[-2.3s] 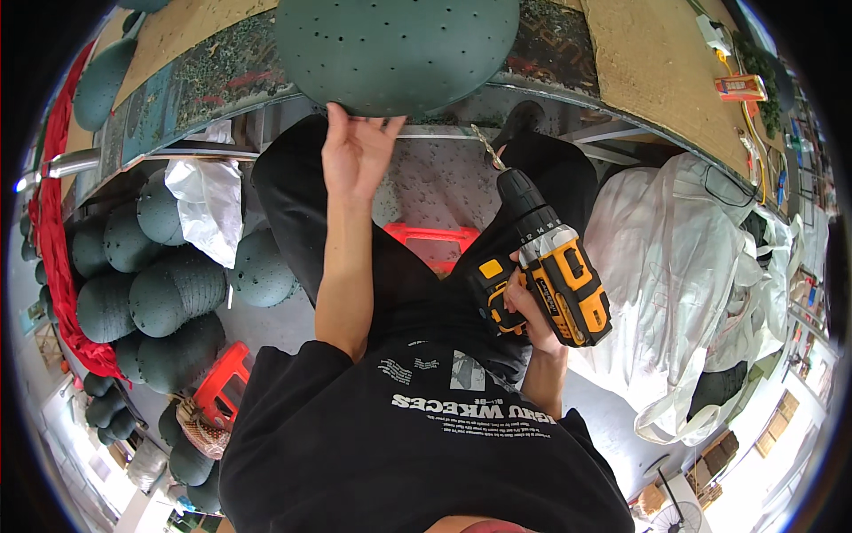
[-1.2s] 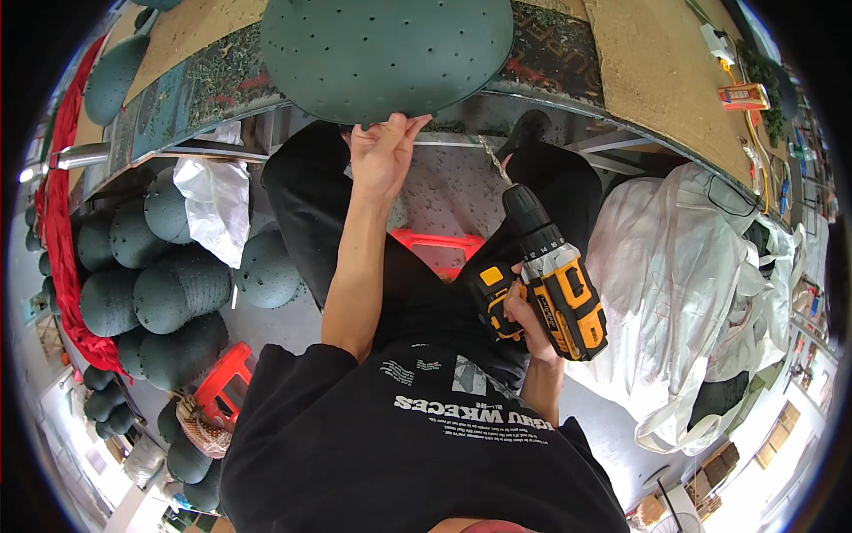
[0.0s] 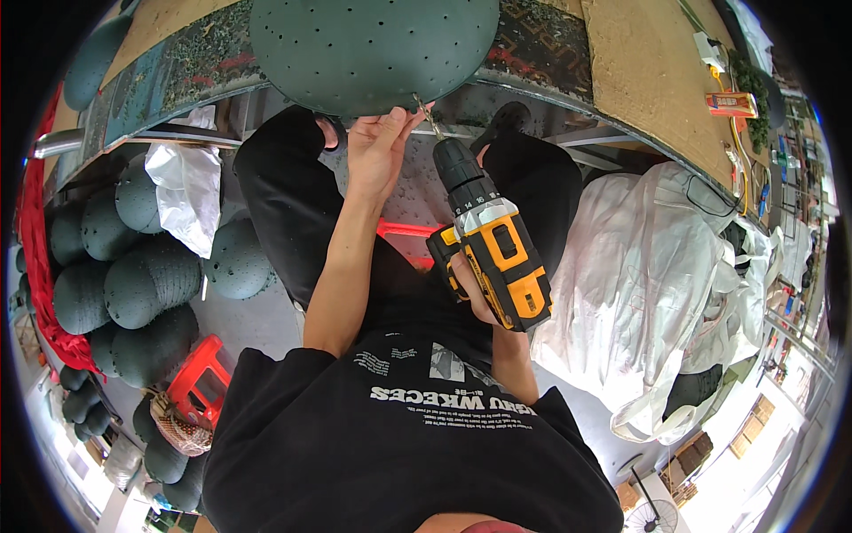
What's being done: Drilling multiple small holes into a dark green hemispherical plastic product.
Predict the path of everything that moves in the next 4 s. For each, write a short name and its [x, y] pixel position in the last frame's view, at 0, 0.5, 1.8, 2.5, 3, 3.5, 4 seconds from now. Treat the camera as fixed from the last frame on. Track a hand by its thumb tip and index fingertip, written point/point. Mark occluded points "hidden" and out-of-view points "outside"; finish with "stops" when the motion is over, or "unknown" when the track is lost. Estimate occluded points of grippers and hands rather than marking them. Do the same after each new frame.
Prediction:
yellow and black cordless drill: [495, 244] [497, 244] [500, 241] [552, 267] [566, 216] [572, 188] [446, 96]
dark green perforated plastic dome: [374, 43] [375, 45] [387, 50] [388, 43] [393, 38] [395, 36] [370, 27]
left hand: [400, 110]/[406, 95] [401, 107]/[405, 93] [416, 117]/[414, 103] [411, 109]/[419, 99] [414, 107]/[422, 102] [420, 105]/[422, 106] [409, 97]/[412, 99]
right hand: [457, 257]/[463, 240] [456, 262]/[465, 244] [460, 259]/[461, 245] [505, 288]/[508, 258] [513, 257]/[514, 220] [520, 252]/[531, 204] [475, 175]/[486, 117]

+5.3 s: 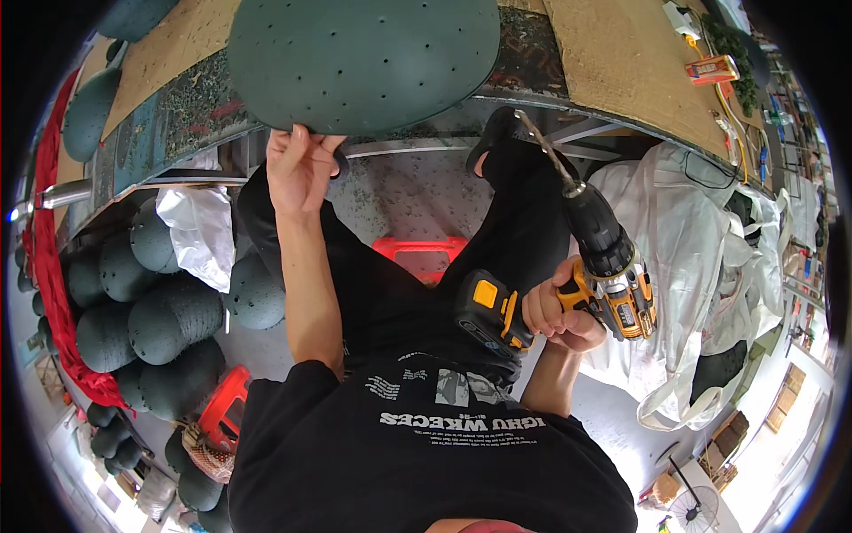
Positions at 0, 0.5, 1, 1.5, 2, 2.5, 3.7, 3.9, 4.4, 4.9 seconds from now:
yellow and black cordless drill: [610, 280] [545, 271] [485, 245] [484, 243] [486, 248] [486, 249] [462, 218] [481, 243] [545, 256] [546, 250]
dark green perforated plastic dome: [363, 56] [349, 64] [351, 67] [353, 72] [355, 75] [356, 78] [359, 67] [361, 66] [368, 62] [370, 62]
left hand: [298, 127]/[306, 110] [280, 155]/[273, 155] [374, 124]/[383, 119] [375, 124]/[383, 119] [375, 124]/[388, 117] [377, 124]/[387, 116] [386, 123]/[386, 121] [390, 124]/[389, 117] [415, 120]/[420, 112] [418, 116]/[418, 109]
right hand: [571, 322]/[558, 272] [499, 293]/[499, 255] [453, 268]/[462, 243] [453, 263]/[459, 240] [453, 265]/[458, 237] [454, 274]/[459, 242] [430, 260]/[442, 214] [446, 273]/[455, 244] [499, 281]/[493, 261] [503, 269]/[495, 243]

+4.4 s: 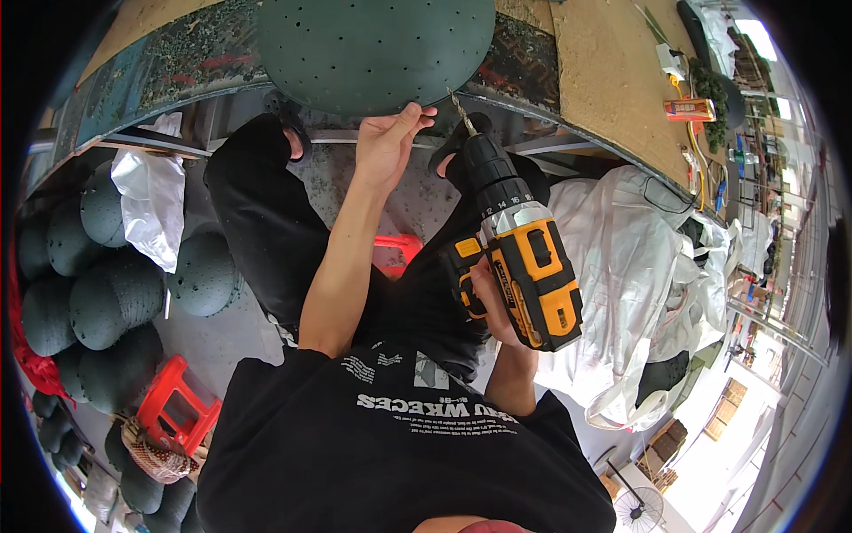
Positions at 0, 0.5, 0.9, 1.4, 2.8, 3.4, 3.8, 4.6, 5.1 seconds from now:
yellow and black cordless drill: [524, 256] [530, 249] [536, 219] [538, 219] [508, 146] [559, 268] [541, 270] [528, 272] [518, 278]
dark green perforated plastic dome: [377, 43] [379, 43] [381, 42] [380, 46] [371, 43] [364, 39] [364, 39] [337, 13] [370, 36]
left hand: [415, 108]/[421, 101] [420, 105]/[420, 98] [428, 106]/[416, 88] [427, 107]/[416, 105] [402, 98]/[401, 102] [408, 188]/[416, 169] [401, 163]/[405, 137] [307, 82]/[319, 72] [271, 75]/[283, 70]
right hand: [476, 276]/[474, 256] [485, 264]/[481, 238] [479, 260]/[479, 218] [495, 255]/[502, 213] [479, 217]/[490, 178] [519, 288]/[528, 266] [501, 297]/[512, 274] [497, 299]/[508, 278] [488, 309]/[503, 284]

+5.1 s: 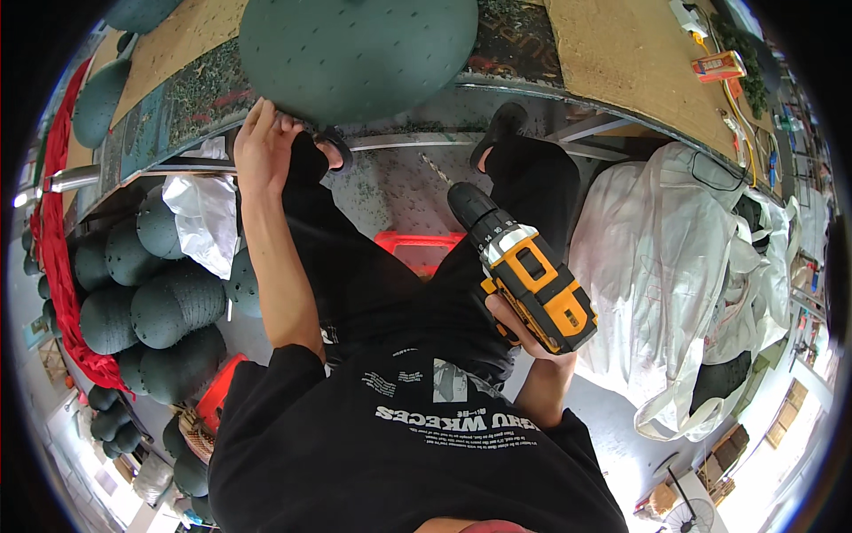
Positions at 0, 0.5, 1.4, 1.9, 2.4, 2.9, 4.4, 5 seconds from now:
yellow and black cordless drill: [524, 272] [503, 255] [474, 259] [480, 257] [464, 246] [452, 218] [523, 242] [510, 226]
dark green perforated plastic dome: [358, 48] [350, 64] [361, 68] [362, 70] stops
left hand: [266, 105]/[277, 99] [354, 133]/[368, 124] [375, 129]/[380, 120] [375, 130]/[380, 123] [388, 134]/[393, 128] [393, 132]/[396, 130] [386, 130]/[386, 121] [389, 131]/[384, 128]
right hand: [494, 307]/[507, 279] [465, 282]/[473, 261] [449, 277]/[447, 256] [448, 279]/[447, 260] [435, 267]/[443, 236] [419, 253]/[431, 211] [490, 269]/[472, 257] [455, 270]/[477, 237]

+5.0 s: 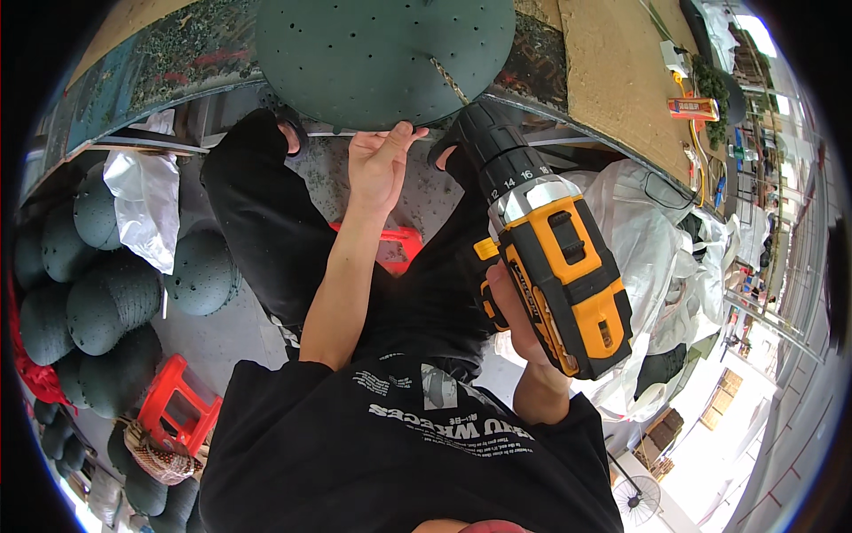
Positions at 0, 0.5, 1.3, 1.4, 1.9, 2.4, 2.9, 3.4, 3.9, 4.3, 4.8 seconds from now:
yellow and black cordless drill: [551, 248] [577, 239] [530, 172] [551, 193] [604, 263] [567, 264] [570, 274] [529, 260] [492, 243] [485, 244] [479, 242]
dark green perforated plastic dome: [385, 53] [387, 54] [385, 41] [382, 41] [381, 44] [339, 43] [360, 30] [372, 34] stops
left hand: [402, 125]/[400, 122] [401, 122]/[401, 113] [390, 117]/[385, 107] [387, 115]/[382, 106] [377, 114]/[378, 106] [282, 113]/[290, 93] [245, 95]/[257, 56] [279, 94]/[274, 103] [384, 101]/[390, 100] [384, 102]/[386, 101] [382, 100]/[384, 105]
right hand: [492, 282]/[519, 254] [517, 297]/[558, 261] [499, 269]/[527, 198] [507, 280]/[531, 214] [546, 289]/[554, 264] [522, 278]/[533, 247] [531, 290]/[528, 252] [488, 280]/[495, 246] [454, 253]/[481, 230] [451, 249]/[479, 228] [438, 249]/[483, 225]

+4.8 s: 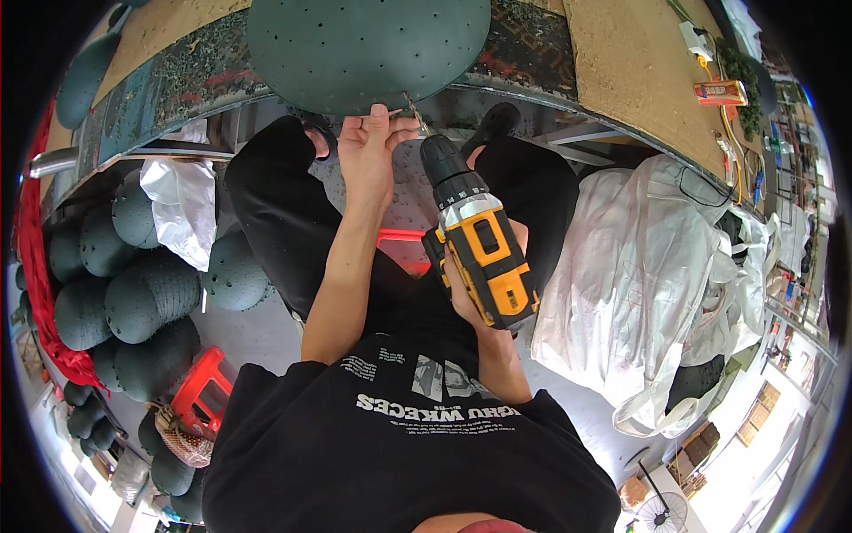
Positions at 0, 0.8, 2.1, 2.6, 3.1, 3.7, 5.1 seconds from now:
yellow and black cordless drill: [481, 241] [454, 191] [556, 218] [555, 202] [528, 154] [487, 97] [564, 269]
left hand: [380, 104]/[385, 108] [378, 110]/[379, 111] [400, 109]/[402, 121] [409, 107]/[397, 108] [416, 105]/[402, 98] [408, 105]/[399, 100] [270, 84]/[294, 68]
right hand: [439, 248]/[484, 223] [432, 214]/[470, 183] [494, 252]/[502, 220] [490, 247]/[514, 199] [495, 204]/[495, 137] [456, 167]/[467, 116] [529, 288]/[537, 263]

